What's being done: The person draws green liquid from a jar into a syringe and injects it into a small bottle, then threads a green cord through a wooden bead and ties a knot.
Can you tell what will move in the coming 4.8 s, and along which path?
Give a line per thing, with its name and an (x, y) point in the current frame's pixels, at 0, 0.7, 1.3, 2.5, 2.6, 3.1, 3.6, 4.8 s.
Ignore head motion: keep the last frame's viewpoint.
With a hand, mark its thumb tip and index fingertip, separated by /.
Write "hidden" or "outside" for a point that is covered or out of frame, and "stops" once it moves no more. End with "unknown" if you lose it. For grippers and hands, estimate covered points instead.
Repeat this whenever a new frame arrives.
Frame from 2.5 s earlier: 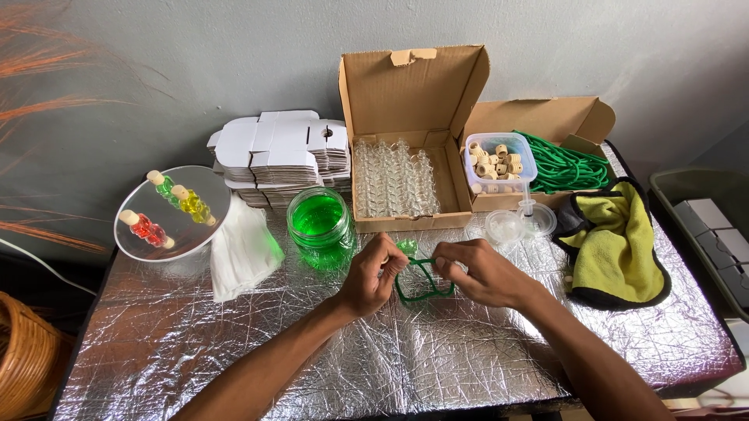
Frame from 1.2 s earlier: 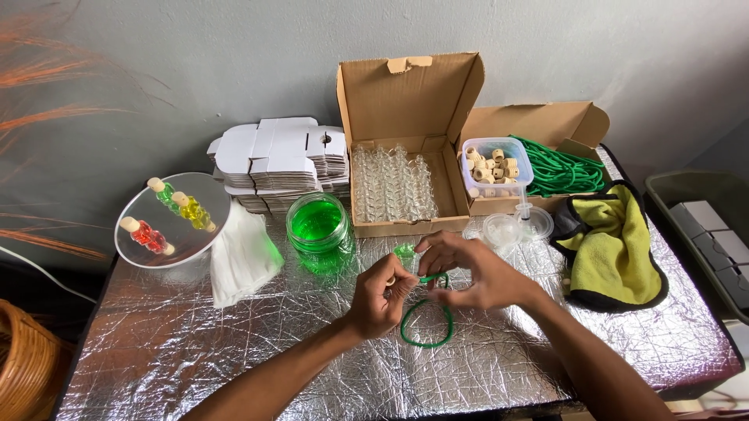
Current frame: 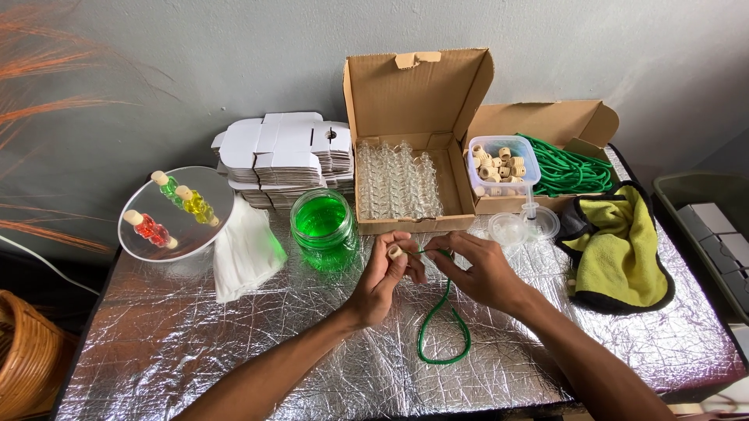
green cord: (435, 358) (436, 367) (436, 370) (454, 375) (454, 376) (474, 389) stops
wooden bottle cap: (394, 251) (408, 256) (411, 255) (419, 260) (420, 260) hidden hidden (426, 279)
left hand: (400, 257)/(408, 241) (417, 269)/(407, 256) (411, 261)/(413, 244) (418, 266)/(421, 251) (418, 268)/(419, 250) (429, 280)/(429, 262) (429, 286)/(424, 276) (433, 287)/(431, 277)
right hand: (431, 257)/(426, 248) (430, 264)/(427, 257) (426, 263)/(425, 256) (434, 277)/(433, 266) (433, 273)/(434, 263) (434, 272)/(426, 272) (433, 278)/(425, 272) (455, 258)/(447, 256)

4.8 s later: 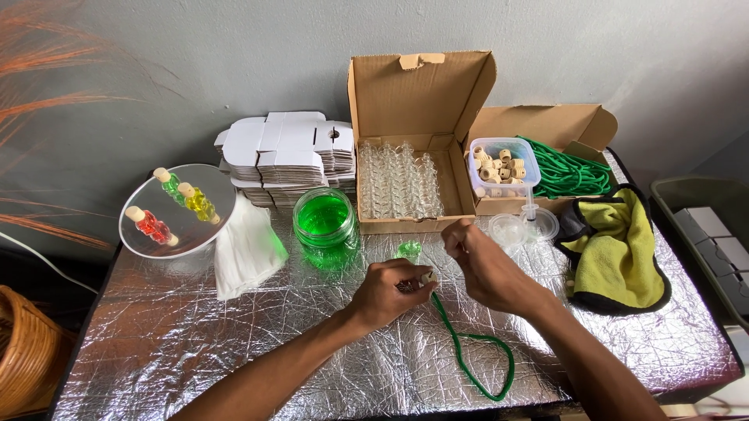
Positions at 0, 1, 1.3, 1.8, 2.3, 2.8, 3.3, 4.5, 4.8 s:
green cord: (477, 388) (441, 330) (430, 331) (426, 315) (401, 300) (400, 327) (400, 328) (412, 325) (408, 325)
wooden bottle cap: (427, 278) (434, 287) (430, 284) (430, 283) (409, 272) (406, 285) (403, 294) (419, 291) (421, 293)
left hand: (434, 285)/(432, 276) (436, 292)/(435, 294) (429, 281)/(427, 293) (430, 286)/(436, 284) (406, 276)/(416, 263) (407, 286)/(411, 290) (403, 291)/(400, 298) (423, 279)/(419, 300) (425, 282)/(421, 303)
right hand: (456, 257)/(449, 255) (472, 231)/(475, 234) (493, 219)/(494, 225) (497, 252)/(479, 247) (399, 323)/(406, 331) (428, 285)/(431, 253) (434, 285)/(432, 290) (498, 154)/(500, 161) (493, 166)/(500, 170)

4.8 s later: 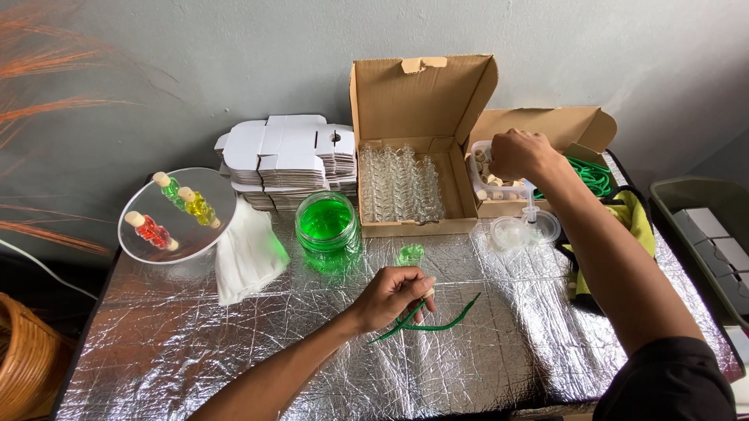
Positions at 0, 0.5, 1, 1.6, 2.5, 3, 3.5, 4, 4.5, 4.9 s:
green cord: (415, 325) (415, 324) (414, 325) (416, 325) (415, 323) (415, 324) (416, 323) (419, 324) (427, 314) (421, 302)
wooden bottle cap: (428, 292) (428, 290) (428, 291) (429, 290) (428, 289) (428, 290) (428, 290) (430, 289) (424, 285) (415, 274)
left hand: (433, 281)/(428, 302) (431, 280)/(428, 300) (433, 281)/(428, 301) (432, 281)/(428, 301) (431, 280)/(426, 299) (432, 281)/(426, 301) (433, 281)/(427, 301) (433, 287)/(434, 300) (424, 298)/(439, 287) (416, 286)/(430, 280)
right hand: (497, 165)/(503, 168) (487, 174)/(497, 174) (490, 173)/(492, 166) (499, 175)/(500, 175) (486, 174)/(503, 175) (500, 162)/(491, 160) stops

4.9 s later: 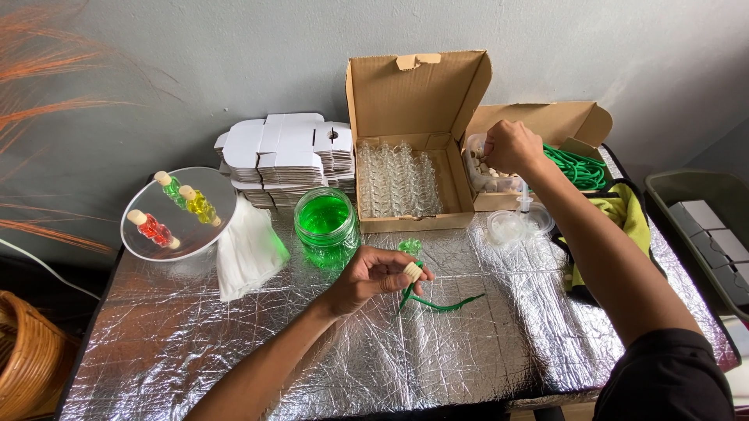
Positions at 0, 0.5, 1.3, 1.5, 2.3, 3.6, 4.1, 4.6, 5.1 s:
green cord: (418, 299) (405, 296) (405, 300) (405, 298) (397, 303) (410, 308) (443, 236) (448, 237) (461, 253)
wooden bottle cap: (412, 271) (406, 260) (409, 262) (409, 261) (404, 255) (421, 248) (482, 216) (490, 216) (490, 230)
left hand: (412, 283)/(427, 277) (404, 266)/(414, 279) (406, 269)/(419, 272) (407, 269)/(420, 271) (398, 257)/(396, 280) (398, 247)/(406, 278) (411, 268)/(421, 266) (428, 305)/(429, 306) (433, 309)/(439, 306)
right hand: (489, 157)/(488, 154) (488, 157)/(485, 158) (489, 161)/(488, 158) (489, 163)/(487, 158) (490, 149)/(487, 145) (417, 261)/(419, 266) (470, 221)/(476, 230) (482, 218)/(489, 231) (479, 237)/(484, 242)

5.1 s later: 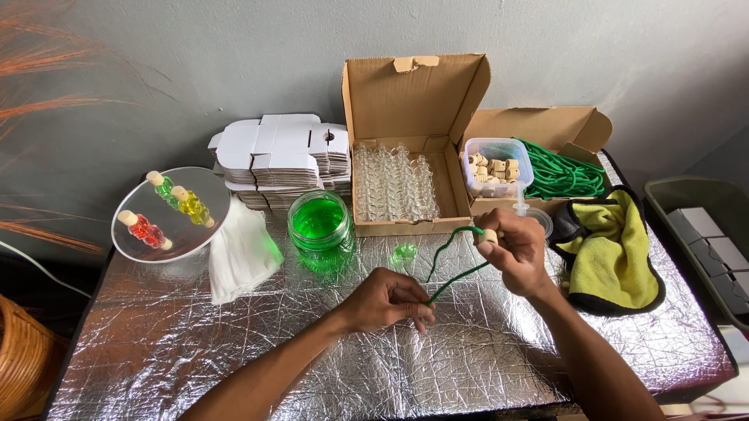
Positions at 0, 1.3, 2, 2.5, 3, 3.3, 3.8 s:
green cord: (459, 260) (417, 304) (409, 261) (411, 289) (413, 302) (421, 293) (411, 273)
wooden bottle cap: (488, 237) (397, 291) hidden hidden hidden (385, 293) hidden
left hand: (429, 316)/(435, 314) (409, 292)/(395, 301) (367, 238)/(367, 263) (392, 261)/(375, 278) (400, 268)/(383, 290) (401, 299)/(386, 310) (376, 265)/(368, 281)
right hand: (477, 245)/(482, 250) (414, 314)/(427, 314) (445, 273)/(476, 293) (473, 337)/(484, 353) (474, 377)/(479, 389) (440, 318)/(430, 266) (455, 284)/(470, 304)

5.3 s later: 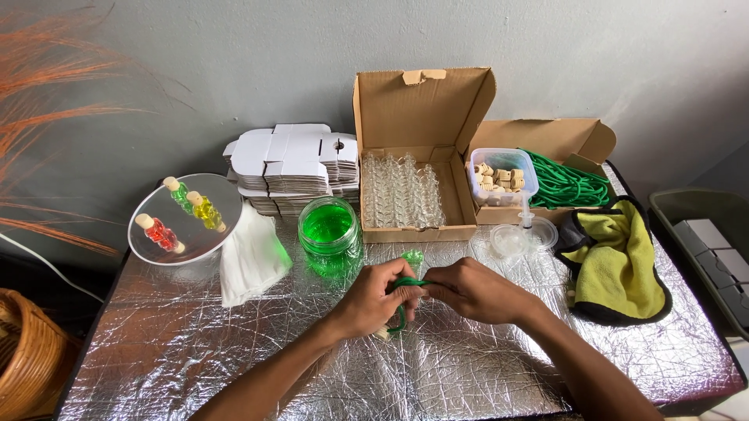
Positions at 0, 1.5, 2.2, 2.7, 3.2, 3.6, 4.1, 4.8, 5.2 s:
green cord: (404, 287) (381, 274) (380, 273) (380, 274) (379, 280) (383, 286) (383, 291) stops
left hand: (425, 290)/(417, 298) (409, 275)/(415, 278) (403, 268)/(410, 268) (400, 268)/(407, 270) (402, 270)/(408, 269) (407, 275)/(417, 278) (407, 278)/(415, 280) stops
right hand: (419, 290)/(439, 305) (429, 278)/(420, 274) (425, 271)/(427, 262) (426, 265)/(416, 260) (421, 273)/(415, 262) (417, 279)/(419, 265) (418, 282)/(421, 268) (421, 277)/(414, 267) (422, 275)/(415, 268)

